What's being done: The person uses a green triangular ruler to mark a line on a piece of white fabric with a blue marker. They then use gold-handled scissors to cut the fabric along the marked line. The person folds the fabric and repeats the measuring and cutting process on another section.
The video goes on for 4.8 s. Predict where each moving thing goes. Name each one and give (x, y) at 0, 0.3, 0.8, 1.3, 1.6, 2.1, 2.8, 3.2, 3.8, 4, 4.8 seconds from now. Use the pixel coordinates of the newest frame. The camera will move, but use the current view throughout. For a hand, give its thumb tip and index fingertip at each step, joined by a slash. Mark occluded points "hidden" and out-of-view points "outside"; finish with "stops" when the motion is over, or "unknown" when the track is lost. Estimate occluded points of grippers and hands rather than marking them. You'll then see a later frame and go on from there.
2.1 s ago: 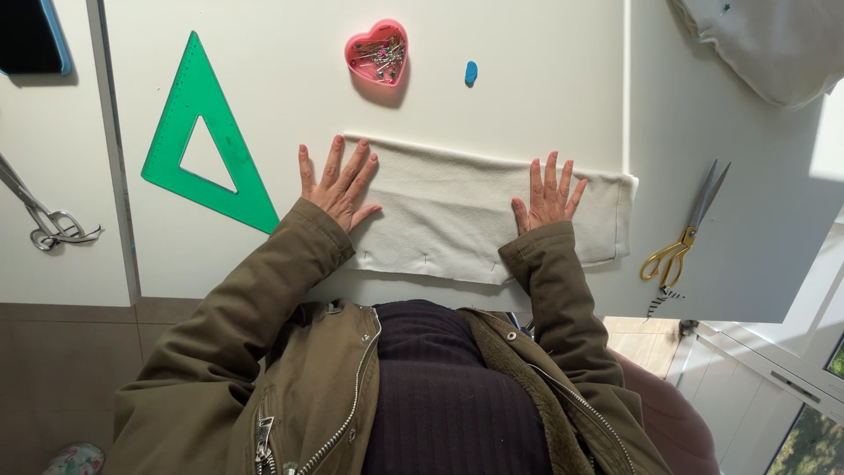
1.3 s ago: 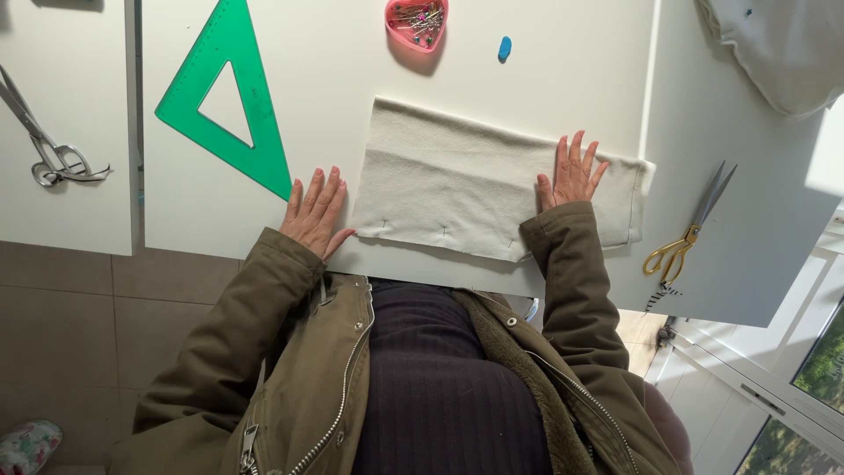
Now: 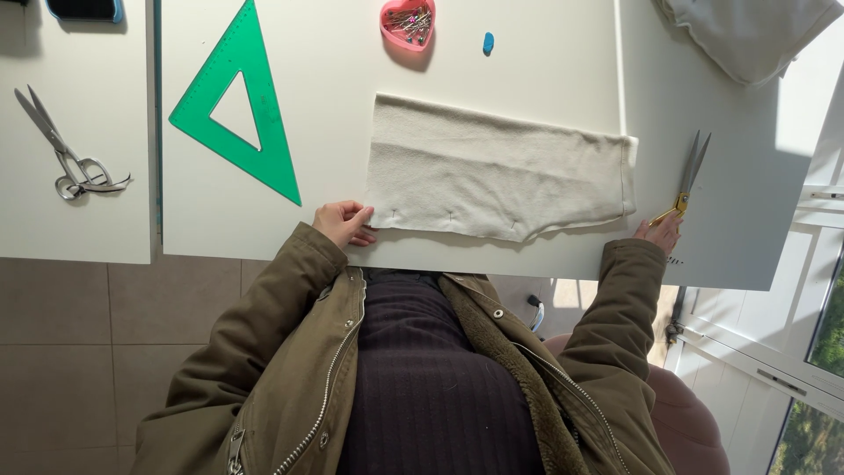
green triangular ruler: (240, 106) (240, 106) (240, 106) (240, 106) (240, 106) (240, 106) (240, 106) (240, 106) (237, 87) (265, 134) (361, 160)
gold-handled scissors: (682, 201) (682, 201) (682, 201) (682, 201) (682, 201) (682, 201) (682, 201) (682, 201) (682, 201) (682, 201) (697, 214)
left hand: (371, 209)/(374, 217) (361, 211)/(368, 215) (361, 211)/(362, 219) (368, 207)/(366, 203) (365, 206)/(363, 201) (360, 205)/(358, 210) (356, 202)/(357, 207) (348, 206)/(359, 209) (295, 176)/(270, 134) (317, 233)/(286, 175) (360, 200)/(397, 208)
right hand: (642, 218)/(683, 207) (659, 232)/(689, 221) (649, 229)/(678, 218) (555, 189)/(586, 165) (554, 189)/(585, 166) (564, 188)/(592, 167) (615, 232)/(642, 221) (617, 236)/(635, 225) (626, 235)/(644, 224) (630, 235)/(649, 224) (652, 226)/(685, 223)

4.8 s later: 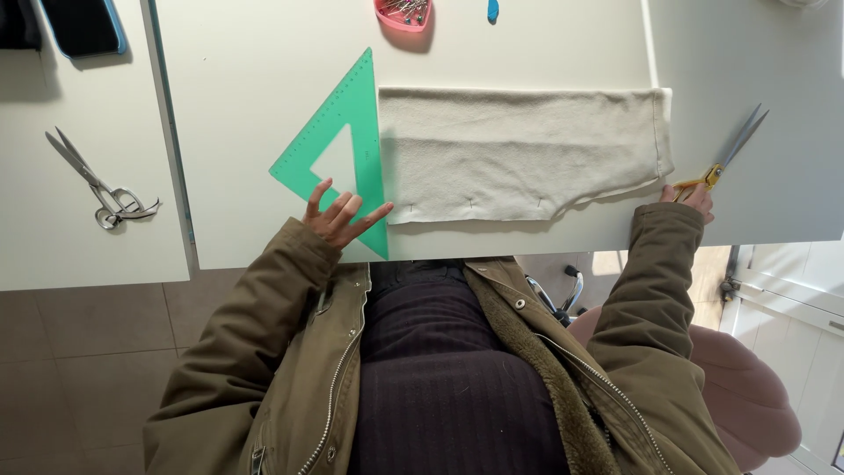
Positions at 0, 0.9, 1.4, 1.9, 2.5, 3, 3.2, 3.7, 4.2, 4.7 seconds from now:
green triangular ruler: (343, 164) (360, 155) (364, 152) (358, 152) stops
gold-handled scissors: (713, 174) (700, 185) (692, 177) stops
blue tailor's chalk: (493, 9) (493, 9) (493, 9) (493, 9) outside (378, 75) (372, 71) (365, 94) (375, 115) (365, 84)
left hand: (347, 204)/(385, 208) (353, 196)/(383, 180) (356, 197)/(385, 178) (352, 199)/(381, 179) (354, 201)/(380, 181) (353, 200)/(378, 178) stops
right hand: (666, 191)/(704, 183) (667, 206)/(708, 201) (651, 133)/(681, 116) outside (492, 5)/outside (393, 87)/(402, 83) (390, 82)/(402, 78) (386, 102)/(397, 94) (393, 121)/(404, 116) (388, 89)/(396, 79)

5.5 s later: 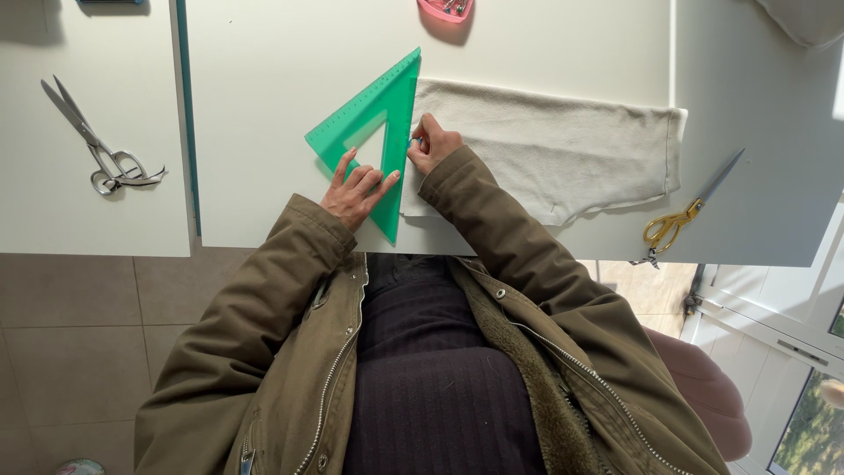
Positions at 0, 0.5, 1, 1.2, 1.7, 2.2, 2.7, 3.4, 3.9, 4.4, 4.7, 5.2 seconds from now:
green triangular ruler: (373, 144) (374, 146) (375, 146) (376, 146) (375, 147) (375, 144) (378, 141) (298, 134) (297, 122) stops
gold-handled scissors: (695, 206) (695, 206) (695, 206) (695, 206) (695, 206) (695, 206) (695, 206) (695, 206) (704, 220) (689, 226) (663, 249) (442, 304)
blue tailor's chalk: (413, 141) (418, 86) (424, 71) (418, 123) (426, 78) (413, 143) (412, 207) (528, 66) stops
left hand: (371, 191)/(397, 170) (370, 193)/(397, 173) (370, 193)/(398, 173) (371, 194)/(398, 174) (371, 192)/(397, 174) (374, 191)/(400, 172) (374, 190)/(400, 172) (302, 191)/(334, 166) (408, 210)/(400, 185) (394, 191)/(391, 180) (390, 190)/(395, 190) (406, 203)/(408, 207)
right hand: (412, 143)/(421, 138) (421, 76)/(425, 70) (426, 70)/(431, 66) (422, 109)/(427, 106) (428, 72)/(437, 67) (410, 147)/(422, 140) (417, 208)/(427, 201) (575, 91)/(587, 74) (653, 227)/(687, 220) (647, 235)/(683, 234) (613, 257)/(640, 250) (437, 336)/(436, 317)

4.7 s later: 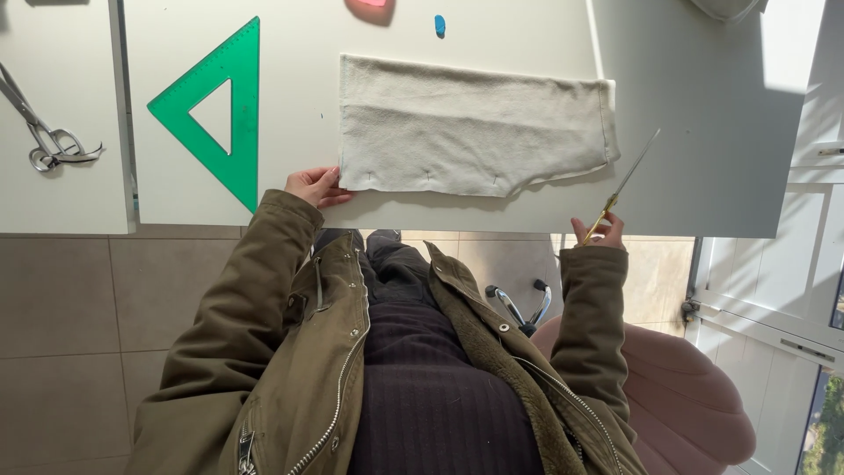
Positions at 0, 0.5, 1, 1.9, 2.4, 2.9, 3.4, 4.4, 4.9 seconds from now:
gold-handled scissors: (611, 203) (391, 276) (355, 213) (357, 201) (356, 193) (355, 189) (357, 186) (357, 172) (355, 165)
left hand: (338, 170)/(345, 171) (355, 182)/(359, 186) (349, 179)/(351, 184) (352, 179)/(352, 185) (348, 193)/(350, 197) (347, 205)/(350, 209) (346, 213)/(347, 217) (348, 227)/(346, 233) (346, 215)/(340, 222)
right hand: (572, 223)/(601, 216) (395, 314)/(395, 296) (351, 251)/(348, 251) (348, 236)/(352, 249) (350, 228)/(351, 247) (353, 224)/(350, 243) (354, 217)/(350, 237) (359, 207)/(358, 233) (354, 202)/(349, 225)

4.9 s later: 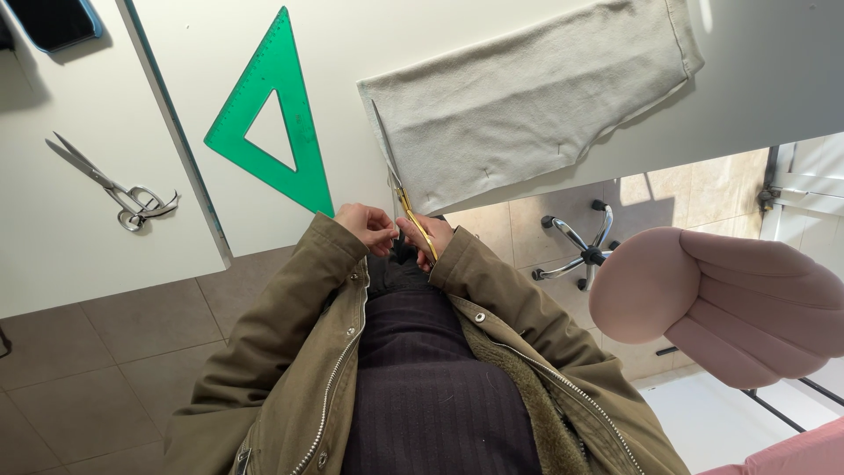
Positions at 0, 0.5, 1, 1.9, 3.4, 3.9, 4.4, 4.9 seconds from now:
gold-handled scissors: (400, 193) (401, 190) (398, 184) (397, 168) (395, 172) (396, 163) (402, 155) (405, 150)
pinned white fabric piece: (527, 110) (527, 107) (527, 103) (528, 105) (527, 112) (533, 111) (546, 109) (550, 112)
left hand: (395, 226)/(389, 232) (384, 153)/(383, 161) (387, 159)/(386, 163) (389, 169)/(386, 172) (375, 126)/(377, 132) (378, 129)/(379, 135) (381, 134)/(381, 140) (381, 136)/(380, 143)
right hand: (401, 218)/(400, 237) (401, 216)/(409, 241) (399, 211)/(408, 235) (399, 186)/(402, 215) (399, 191)/(407, 218) (395, 183)/(408, 210) (396, 175)/(408, 204) (396, 164)/(405, 194)

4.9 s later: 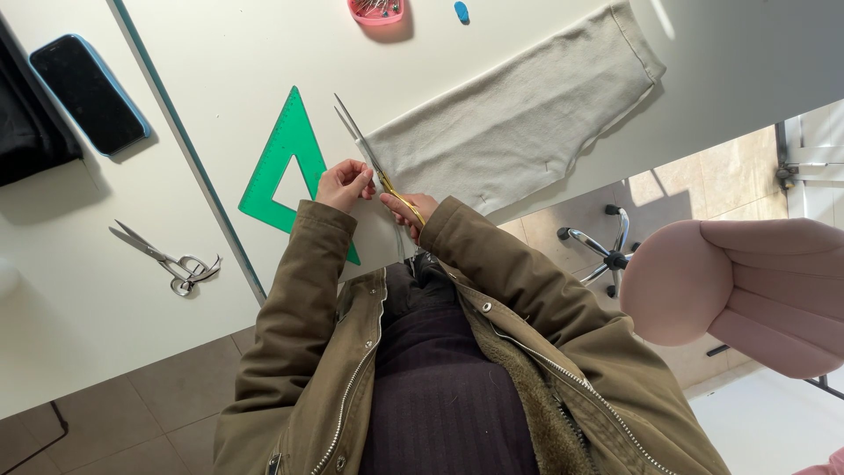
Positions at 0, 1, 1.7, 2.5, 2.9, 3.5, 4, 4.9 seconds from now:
gold-handled scissors: (382, 178) (388, 182) (441, 162) (726, 52) (727, 40) (715, 45) stops
pinned white fabric piece: (514, 124) (520, 126) (480, 175) stops
thin white fabric strip: hidden hidden (358, 151) (405, 156) (232, 44) hidden hidden hidden
left hand: (370, 170)/(370, 176) (372, 172)/(371, 178) (316, 109)/(317, 113) (375, 149)/(398, 121) (196, 40)/(179, 23) (398, 190)/(383, 143) (404, 266)/(402, 220) outside
right hand: (384, 192)/(398, 219) (381, 192)/(388, 217) (449, 174)/(439, 207) (666, 91)/(703, 83) (684, 84)/(726, 60) (532, 128)/(554, 82) (549, 109)/(572, 66) (554, 154)/(581, 110)

